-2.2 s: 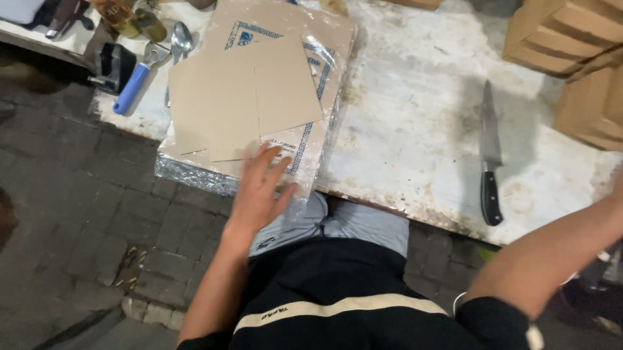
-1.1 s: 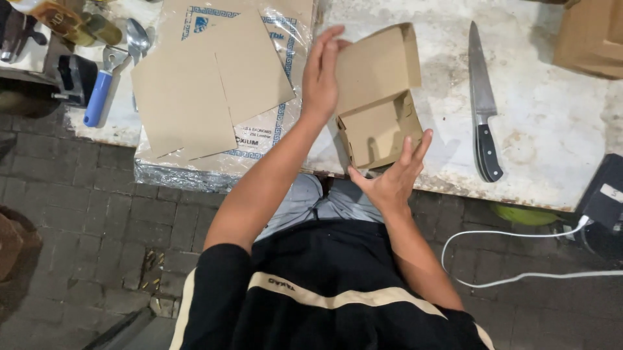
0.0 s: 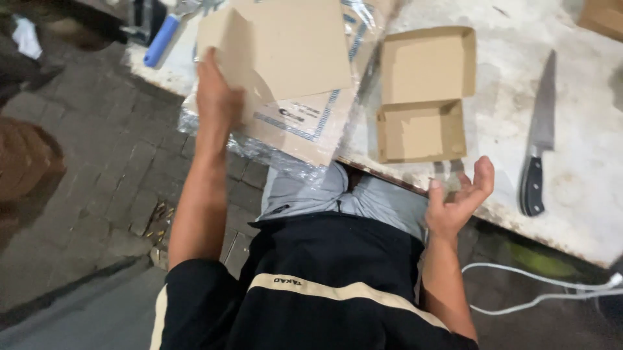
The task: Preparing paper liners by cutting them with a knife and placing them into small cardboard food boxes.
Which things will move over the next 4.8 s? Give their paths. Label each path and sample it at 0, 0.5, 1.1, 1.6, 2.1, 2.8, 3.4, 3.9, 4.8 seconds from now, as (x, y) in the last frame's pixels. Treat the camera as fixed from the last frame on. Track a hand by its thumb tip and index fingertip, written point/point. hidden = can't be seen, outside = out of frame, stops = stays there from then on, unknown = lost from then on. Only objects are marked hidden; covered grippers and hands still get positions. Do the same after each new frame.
small brown cardboard food box: (424, 97) (424, 97) (424, 97) (430, 98) (426, 97) (430, 126) (420, 126) outside hidden
small brown paper liner: (230, 53) (448, 120) (428, 125) (426, 132) (422, 130) hidden hidden hidden hidden
left hand: (235, 92)/(211, 49) (427, 151)/(430, 147) (396, 153)/(396, 145) (402, 172)/(382, 152) (398, 147)/(387, 138) (378, 132)/(416, 131) (391, 162)/(405, 127) (359, 131)/(350, 93) (331, 130)/(316, 98)
right hand: (440, 182)/(486, 166) (492, 154)/(514, 138) (484, 145)/(490, 140) (456, 139)/(459, 143) (462, 160)/(485, 141) (441, 164)/(494, 150) (447, 153)/(471, 141) outside outside

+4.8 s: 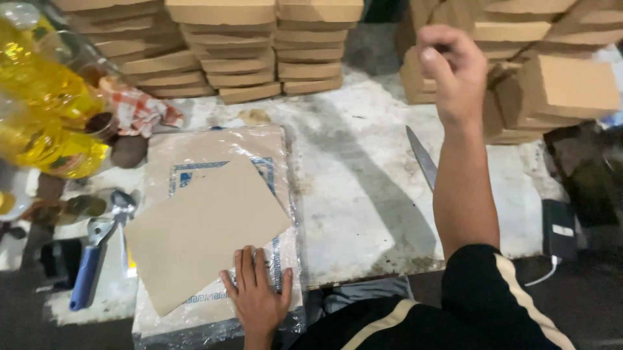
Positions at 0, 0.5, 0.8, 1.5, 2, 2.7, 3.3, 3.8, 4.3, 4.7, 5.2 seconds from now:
small brown cardboard food box: (570, 87) (565, 83) (488, 144) (348, 244) (373, 223) (389, 154) stops
large brown paper sheet: (204, 231) (204, 231) (204, 231) (204, 231) (204, 231) (216, 225) (252, 252) (260, 230) (257, 244) (264, 244) (260, 251)
left hand: (289, 272)/(261, 251) (291, 269)/(268, 251) (292, 272)/(269, 253) (345, 288)/(345, 256) (362, 256)/(363, 234) (297, 252)/(271, 233) (266, 334)/(269, 309) (255, 308)/(255, 299) (237, 311)/(231, 307) (243, 301)/(229, 287) (236, 304)/(237, 293)
right hand: (426, 49)/(427, 38) (529, 101)/(584, 83) (459, 166)/(515, 139) (369, 273)/(389, 229) (393, 249)/(413, 218) (383, 194)/(390, 168) (331, 274)/(324, 253) (320, 264)/(315, 246) (324, 253)/(321, 237) (328, 277)/(328, 254) (301, 290)/(295, 260)

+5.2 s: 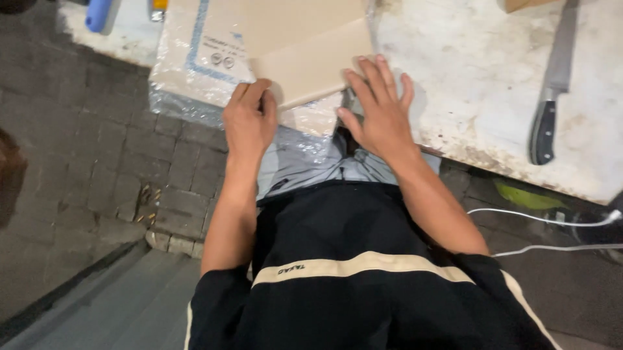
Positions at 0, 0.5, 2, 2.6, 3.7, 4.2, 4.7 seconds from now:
large brown paper sheet: (307, 51) (296, 36) (291, 46) (291, 46) (296, 46) (298, 47) (304, 40)
left hand: (263, 95)/(268, 82) (290, 93)/(280, 89) (298, 92)/(274, 85) (296, 91)/(274, 86) unknown
right hand: (338, 110)/(345, 74) (344, 112)/(356, 80) (344, 109)/(356, 81) (344, 108)/(357, 81) (344, 108)/(357, 81) (345, 107)/(357, 81) (463, 165)/(486, 136)

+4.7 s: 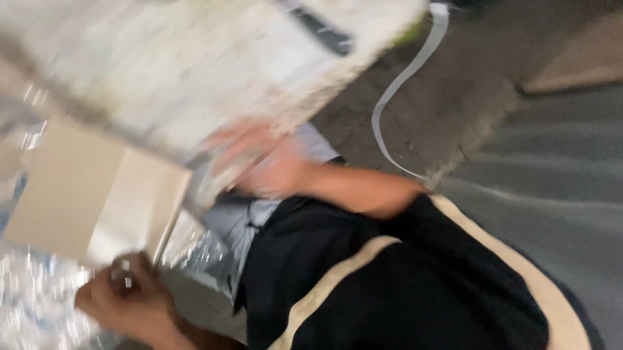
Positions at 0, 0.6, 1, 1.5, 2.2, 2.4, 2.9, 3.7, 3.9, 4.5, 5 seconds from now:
large brown paper sheet: (97, 194) (96, 209) (100, 212) (92, 206) (59, 226) (57, 225) (61, 215) (59, 244) (60, 244) (57, 245) (73, 239)
left hand: (127, 263)/(117, 269) (127, 261)/(115, 277) (126, 260)/(108, 269) (124, 255)/(106, 265) (112, 265)/(86, 279) (108, 263)/(78, 281) (106, 255)/(54, 270) (138, 258)/(85, 269) (137, 255)/(82, 270) (130, 270)/(84, 271) (145, 263)/(92, 266)
right hand: (277, 155)/(257, 126) (211, 179)/(190, 147) (200, 173)/(180, 157) (197, 178)/(179, 167) (164, 267)/(125, 253) (161, 263)/(123, 250) (164, 261)/(122, 250) (148, 257)/(124, 236) (145, 256)/(101, 234) (155, 262)/(106, 229) (161, 258)/(113, 214)

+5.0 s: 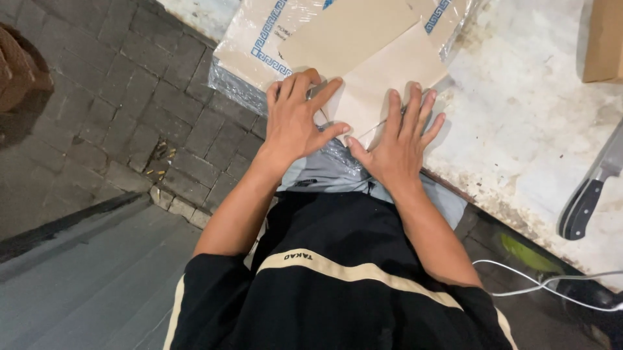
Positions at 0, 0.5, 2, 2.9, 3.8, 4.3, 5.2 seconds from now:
large brown paper sheet: (365, 63) (368, 68) (310, 37) (347, 83) (355, 89) (346, 70) (343, 65)
left hand: (349, 127)/(339, 83) (354, 139)/(339, 79) (325, 120)/(296, 69) (317, 153)/(325, 123) (294, 136)/(315, 137) (299, 125)/(303, 116) (312, 107)/(301, 100)
right hand: (345, 135)/(393, 91) (352, 122)/(396, 76) outside (408, 128)/(408, 81) (409, 92)/(405, 76) (406, 76)/(407, 66) (386, 53)/(413, 63)

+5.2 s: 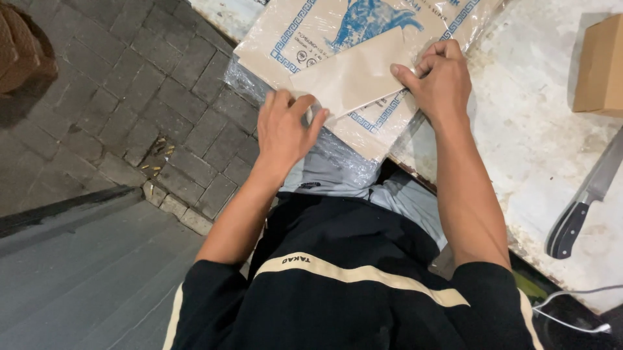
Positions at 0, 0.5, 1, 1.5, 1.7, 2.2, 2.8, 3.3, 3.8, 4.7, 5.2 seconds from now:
large brown paper sheet: (355, 75) (370, 72) (352, 79) (366, 65) (372, 87) (397, 92) (379, 95) (372, 87) (365, 76) (370, 67) (377, 63)
black-handled kitchen knife: (588, 192) (588, 192) (588, 192) (588, 192) (588, 192) (597, 180) (459, 205) (397, 166) (391, 160) (404, 148) (409, 147)
left hand: (324, 110)/(313, 103) (359, 104)/(361, 71) (357, 107)/(344, 60) (359, 114)/(327, 66) (381, 109)/(353, 72) (377, 131)/(393, 126) (365, 56)/(383, 58) (357, 120)/(378, 103) (400, 134)/(416, 93) (409, 129)/(403, 78) (405, 128)/(404, 81)
right hand: (395, 68)/(420, 80) (394, 70)/(420, 80) (327, 81)/(325, 43) (461, 36)/outside (539, 145)/(597, 127) (573, 211)/(594, 198) (455, 247)/(460, 231) (401, 206)/(403, 188) (385, 193)/(392, 174) (401, 187)/(407, 168) (406, 189)/(413, 172)

